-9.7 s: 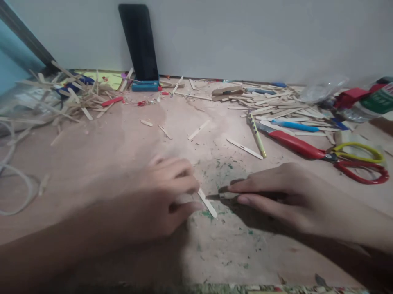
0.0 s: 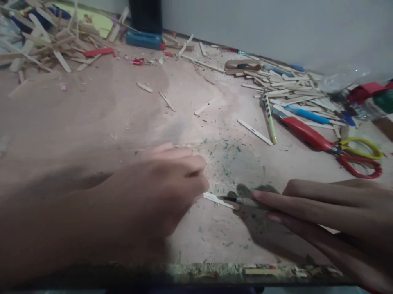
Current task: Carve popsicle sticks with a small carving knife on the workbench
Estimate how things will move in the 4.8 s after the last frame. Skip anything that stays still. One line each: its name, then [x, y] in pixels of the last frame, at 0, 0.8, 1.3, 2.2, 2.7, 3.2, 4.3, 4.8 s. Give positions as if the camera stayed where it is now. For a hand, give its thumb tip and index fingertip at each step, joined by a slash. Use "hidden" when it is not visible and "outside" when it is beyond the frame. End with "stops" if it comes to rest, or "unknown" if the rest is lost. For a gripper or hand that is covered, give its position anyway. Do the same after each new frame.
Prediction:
small carving knife with wooden handle: [261, 205] [237, 178] [235, 173] [232, 181] [230, 184] [236, 192] [248, 208] [245, 210]
wooden popsicle stick: [212, 198] [219, 202] [218, 199] [214, 210] [213, 215] [215, 211] [221, 210] [219, 209]
left hand: [183, 186]/[181, 215] [198, 180]/[194, 198] [201, 179]/[194, 198] [207, 183]/[197, 198] [204, 190]/[204, 201] [201, 190]/[202, 201] [199, 185]/[195, 204] [217, 203]/[217, 200]
right hand: [262, 233]/[234, 204] [243, 204]/[230, 185] [243, 183]/[223, 178] [236, 185]/[220, 196] [229, 184]/[219, 200] unknown

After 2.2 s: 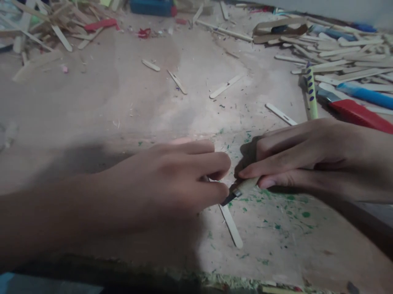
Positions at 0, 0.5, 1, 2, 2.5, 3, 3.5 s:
small carving knife with wooden handle: [254, 182] [250, 186] [257, 196] [272, 219] [266, 217] [266, 219] [262, 215]
wooden popsicle stick: [227, 215] [225, 220] [228, 215] [235, 215] [233, 211] stops
left hand: [220, 183]/[207, 197] [216, 189]/[215, 201] [212, 189]/[212, 201] [210, 184]/[204, 203] [231, 205]/[231, 201] [186, 175]/[193, 208] [204, 191]/[207, 202]
right hand: [259, 189]/[235, 199] [249, 186]/[233, 202] unknown

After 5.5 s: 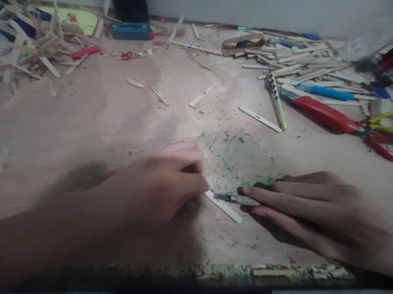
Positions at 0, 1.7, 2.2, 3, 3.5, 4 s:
small carving knife with wooden handle: hidden hidden [308, 164] [282, 191] [282, 196] hidden
wooden popsicle stick: [219, 203] [215, 182] [219, 189] [220, 193] stops
left hand: [193, 175]/[195, 202] [190, 175]/[187, 196] [193, 174]/[195, 195] [196, 169]/[194, 194] [195, 172]/[195, 198] [200, 173]/[194, 192]

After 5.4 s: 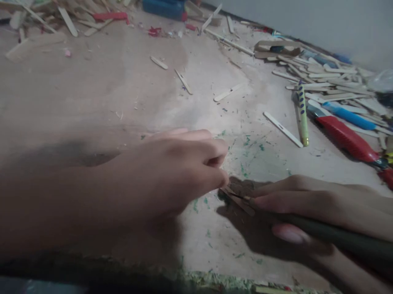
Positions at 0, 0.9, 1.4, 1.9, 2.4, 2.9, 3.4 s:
small carving knife with wooden handle: [316, 228] [312, 215] [330, 184] [333, 173] [325, 177] [290, 153] [280, 154]
wooden popsicle stick: [232, 197] [232, 196] [231, 194] [226, 181] [229, 191] stops
left hand: [214, 171]/[206, 191] [185, 175]/[199, 199] [195, 167]/[206, 193] [202, 162]/[210, 185] [207, 170]/[197, 191] [208, 169]/[201, 191] [202, 166]/[200, 192]
right hand: [276, 219]/[248, 217] [249, 218]/[243, 226] [279, 189]/[264, 187] [269, 176]/[263, 172] [265, 196]/[255, 186] [251, 167]/[252, 161] [277, 139]/[280, 155]

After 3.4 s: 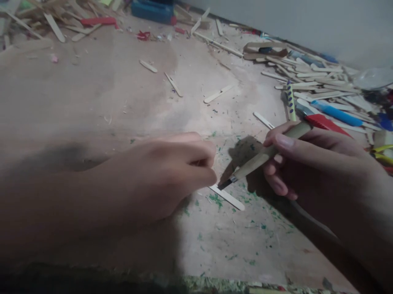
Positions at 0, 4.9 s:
small carving knife with wooden handle: [266, 155] [284, 146]
left hand: [193, 169]/[193, 195] [197, 178]/[199, 202]
right hand: [261, 141]/[268, 155] [215, 187]/[235, 191]

